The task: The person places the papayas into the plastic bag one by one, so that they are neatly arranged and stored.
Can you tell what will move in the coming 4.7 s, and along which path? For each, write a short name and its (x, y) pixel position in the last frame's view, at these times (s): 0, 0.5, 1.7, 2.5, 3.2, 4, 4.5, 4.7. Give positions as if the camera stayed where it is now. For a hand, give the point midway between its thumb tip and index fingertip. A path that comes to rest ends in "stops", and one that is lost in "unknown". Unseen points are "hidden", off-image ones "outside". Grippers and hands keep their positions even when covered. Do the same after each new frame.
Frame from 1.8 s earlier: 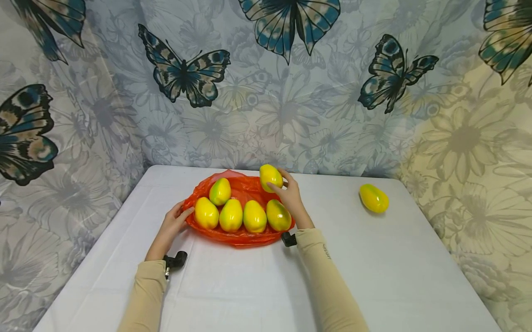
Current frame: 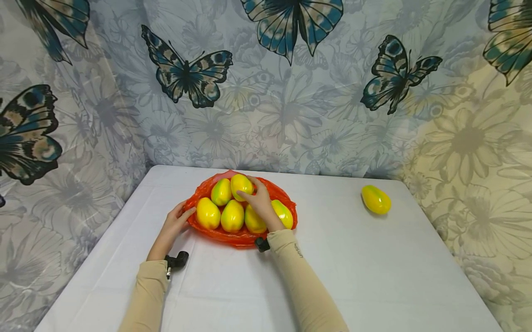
right hand: (249, 183) (249, 183) (251, 184) (257, 184) (278, 182) (303, 185) (316, 187) (323, 187)

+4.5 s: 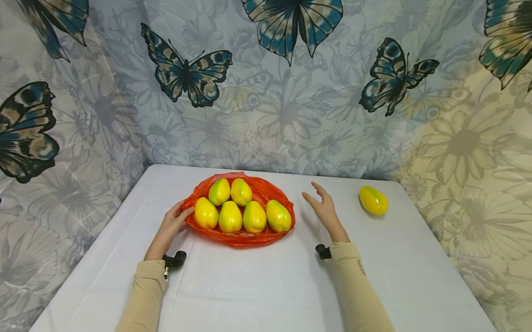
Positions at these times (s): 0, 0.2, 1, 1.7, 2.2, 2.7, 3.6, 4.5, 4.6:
yellow papaya: (373, 200) (373, 200) (373, 200) (373, 200) (373, 200) (370, 200) (349, 194) (306, 185) (297, 190)
right hand: (315, 188) (322, 187) (351, 185) (377, 187) (385, 192) (381, 196) (362, 193) (318, 183) (315, 182)

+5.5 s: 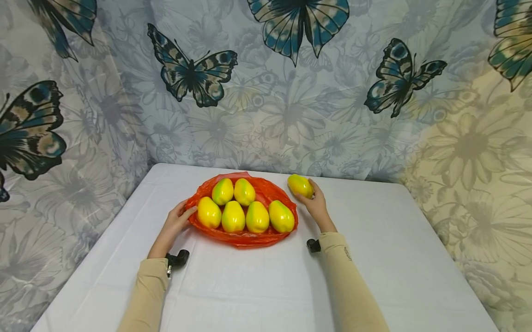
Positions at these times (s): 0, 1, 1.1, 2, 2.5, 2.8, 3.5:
yellow papaya: (300, 187) (302, 188) (301, 188) (289, 181) (277, 179) (271, 180) (264, 190)
right hand: (311, 186) (313, 189) (312, 189) (300, 182) (288, 180) (282, 181) (277, 187)

